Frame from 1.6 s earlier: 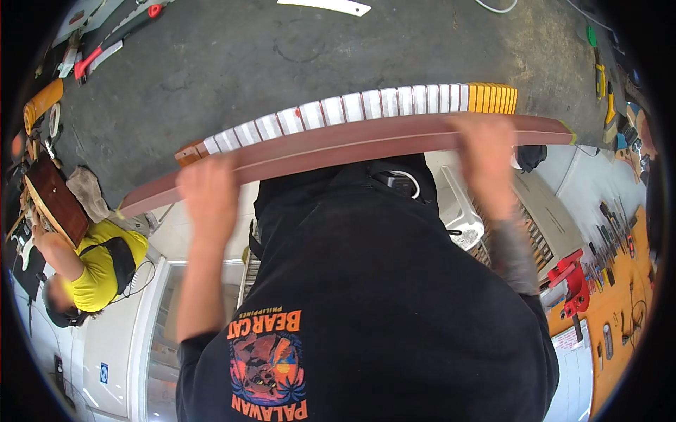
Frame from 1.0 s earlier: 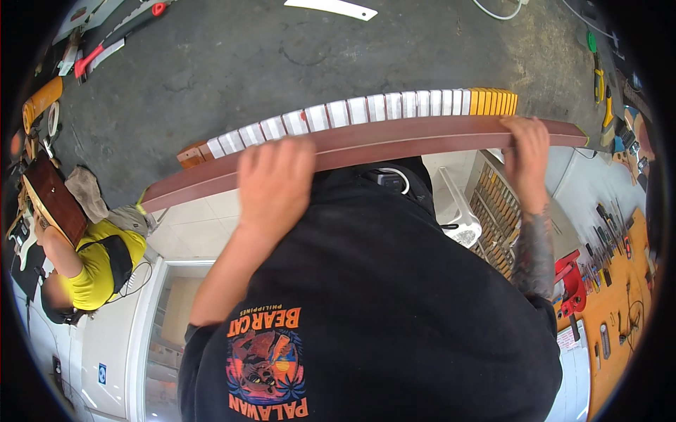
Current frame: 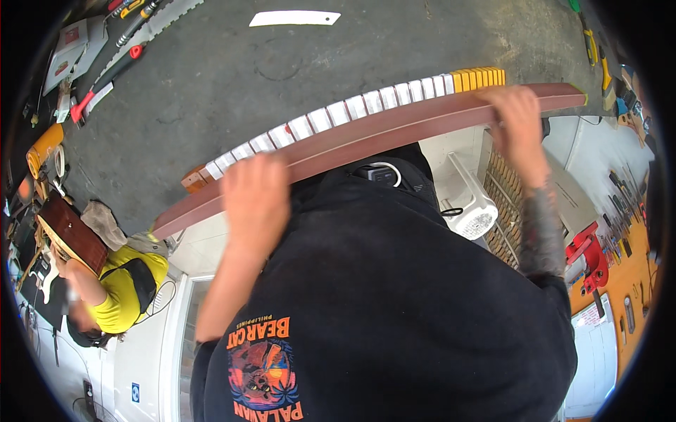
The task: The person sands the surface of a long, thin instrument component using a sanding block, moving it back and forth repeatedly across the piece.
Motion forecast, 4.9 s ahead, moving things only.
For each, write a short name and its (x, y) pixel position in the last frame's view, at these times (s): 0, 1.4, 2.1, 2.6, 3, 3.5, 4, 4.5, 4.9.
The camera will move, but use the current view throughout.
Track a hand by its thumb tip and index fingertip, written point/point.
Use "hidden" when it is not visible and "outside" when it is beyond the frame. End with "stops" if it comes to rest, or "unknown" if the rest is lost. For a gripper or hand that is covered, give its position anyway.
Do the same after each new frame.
long reddish-brown sanding beam: (391, 128) (268, 145) (397, 107) (401, 112) (322, 143) (326, 150) (339, 150) (354, 146) (283, 169)
left hand: (276, 179)/(276, 162) (184, 194)/(181, 173) (283, 154)/(281, 137) (273, 166)/(273, 145) (224, 192)/(221, 170) (232, 195)/(228, 175) (241, 192)/(240, 173) (252, 190)/(249, 169) (203, 204)/(197, 186)
right hand: (496, 111)/(480, 92) (382, 125)/(362, 103) (501, 96)/(491, 70) (497, 99)/(483, 75) (436, 120)/(421, 102) (443, 127)/(421, 110) (451, 130)/(435, 110) (464, 129)/(442, 109) (394, 149)/(373, 126)

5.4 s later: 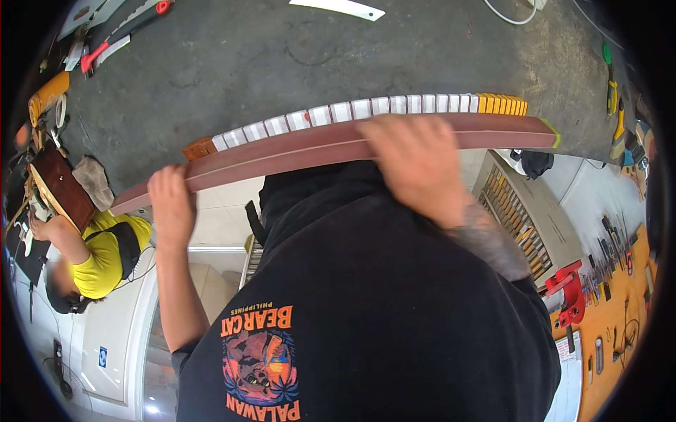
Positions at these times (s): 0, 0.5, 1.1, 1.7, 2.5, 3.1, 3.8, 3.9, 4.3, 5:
long reddish-brown sanding beam: (277, 154) (272, 145) (357, 122) (415, 119) (269, 149) (305, 150) (413, 144) (386, 145) (393, 144) (386, 147)
left hand: (188, 184)/(187, 162) (177, 179)/(177, 155) (236, 154)/(235, 135) (290, 153)/(295, 119) (188, 179)/(181, 160) (212, 176)/(208, 155) (308, 164)/(311, 140) (283, 168)/(285, 143) (284, 168)/(288, 144) (274, 171)/(279, 145)
right hand: (387, 150)/(369, 124) (392, 141)/(373, 115) (471, 125)/(459, 97) (509, 129)/(503, 103) (374, 143)/(356, 125) (425, 145)/(404, 125) (510, 149)/(499, 126) (493, 150)/(481, 129) (500, 149)/(486, 127) (492, 153)/(481, 131)

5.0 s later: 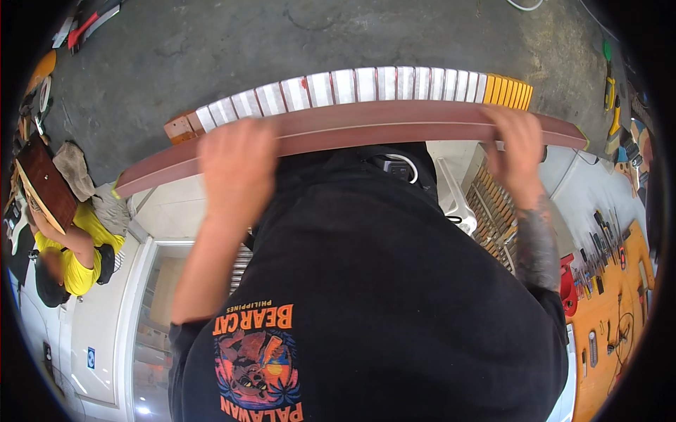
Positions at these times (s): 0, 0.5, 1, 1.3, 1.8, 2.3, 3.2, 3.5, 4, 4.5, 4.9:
long reddish-brown sanding beam: (386, 122) (386, 122) (400, 119) (281, 134) (278, 136) (270, 139) (322, 125) (375, 122) (350, 121) (336, 122) (254, 134)
left hand: (260, 151)/(267, 121) (261, 147)/(267, 117) (274, 147)/(283, 115) (181, 174)/(180, 147) (183, 169)/(180, 144) (176, 173)/(173, 147) (208, 156)/(209, 130) (250, 155)/(252, 132) (228, 161)/(230, 130) (220, 159)/(220, 134) (168, 167)/(164, 141)
right hand: (496, 134)/(486, 109) (496, 132)/(485, 108) (504, 131)/(494, 106) (400, 126)/(383, 101) (402, 136)/(384, 109) (400, 137)/(376, 109) (446, 129)/(432, 103) (484, 129)/(469, 105) (467, 123)/(453, 99) (455, 123)/(439, 99) (386, 131)/(364, 104)

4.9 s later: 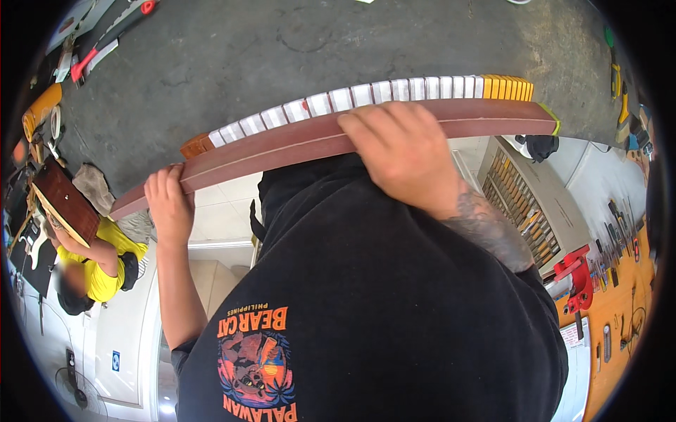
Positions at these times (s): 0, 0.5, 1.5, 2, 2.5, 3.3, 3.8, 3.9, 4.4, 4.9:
long reddish-brown sanding beam: (266, 151) (266, 150) (264, 145) (262, 140) (271, 133) (409, 102) (414, 94) (382, 100) (418, 97) (435, 97)
left hand: (187, 183)/(182, 159) (186, 184)/(185, 160) (184, 181)/(180, 154) (184, 176)/(177, 149) (195, 171)/(189, 141) (290, 148)/(288, 108) (308, 136)/(300, 103) (270, 143)/(264, 110) (304, 139)/(304, 100) (319, 133)/(311, 111)
right hand: (389, 142)/(367, 119) (380, 144)/(360, 123) (367, 137)/(350, 113) (377, 132)/(348, 110) (385, 124)/(363, 100) (509, 111)/(495, 83) (515, 103)/(503, 75) (493, 104)/(478, 78) (514, 104)/(500, 80) (519, 104)/(508, 80)

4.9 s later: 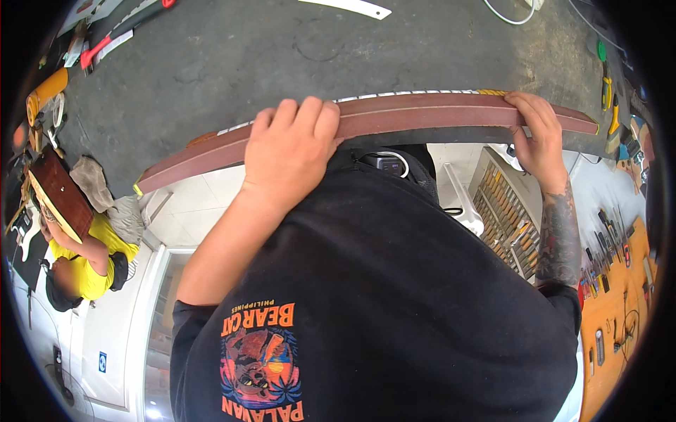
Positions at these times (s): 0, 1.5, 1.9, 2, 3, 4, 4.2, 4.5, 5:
long reddish-brown sanding beam: (435, 110) (393, 136) (290, 151) (380, 139) (270, 187) (298, 161) stops
left hand: (324, 138)/(319, 116) (282, 166)/(286, 138) (211, 179)/(207, 155) (273, 169)/(277, 140) (196, 204)/(191, 184) (211, 173)/(211, 160) stops
right hand: (513, 118)/(503, 96) (486, 136)/(475, 118) (397, 146)/(378, 127) (475, 140)/(460, 120) (369, 183)/(351, 170) (384, 163)/(368, 153) (387, 164)/(369, 154) stops

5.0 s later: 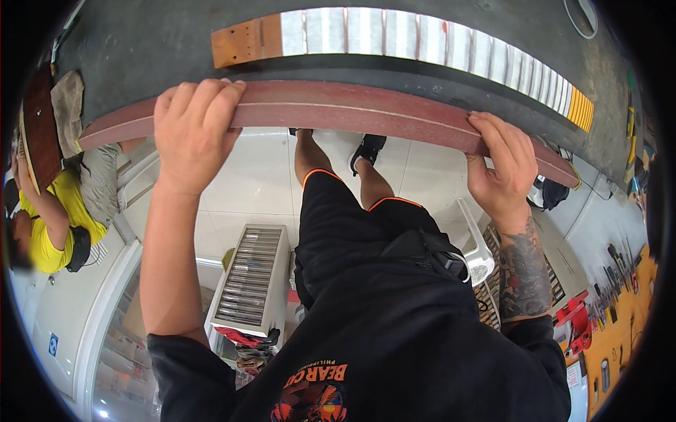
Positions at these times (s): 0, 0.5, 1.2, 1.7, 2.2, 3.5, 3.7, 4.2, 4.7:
long reddish-brown sanding beam: (370, 110) (370, 109) (366, 111) (433, 141) (549, 162) (580, 137) (577, 137) (573, 131) (575, 131)
left hand: (226, 115)/(240, 82) (231, 113)/(243, 85) (237, 116)/(249, 84) (274, 161)/(291, 119) (425, 159)/(467, 123) (525, 133)/(539, 103) (519, 130)/(535, 99) (508, 120)/(529, 93) (501, 118)/(523, 83)
right hand: (483, 151)/(477, 120) (483, 150)/(475, 119) (475, 153)/(473, 123) (518, 167)/(527, 147) (587, 185)/(596, 173) (604, 161)/(610, 143) (602, 163)/(608, 144) (600, 158)/(606, 139) (585, 151)/(594, 127)

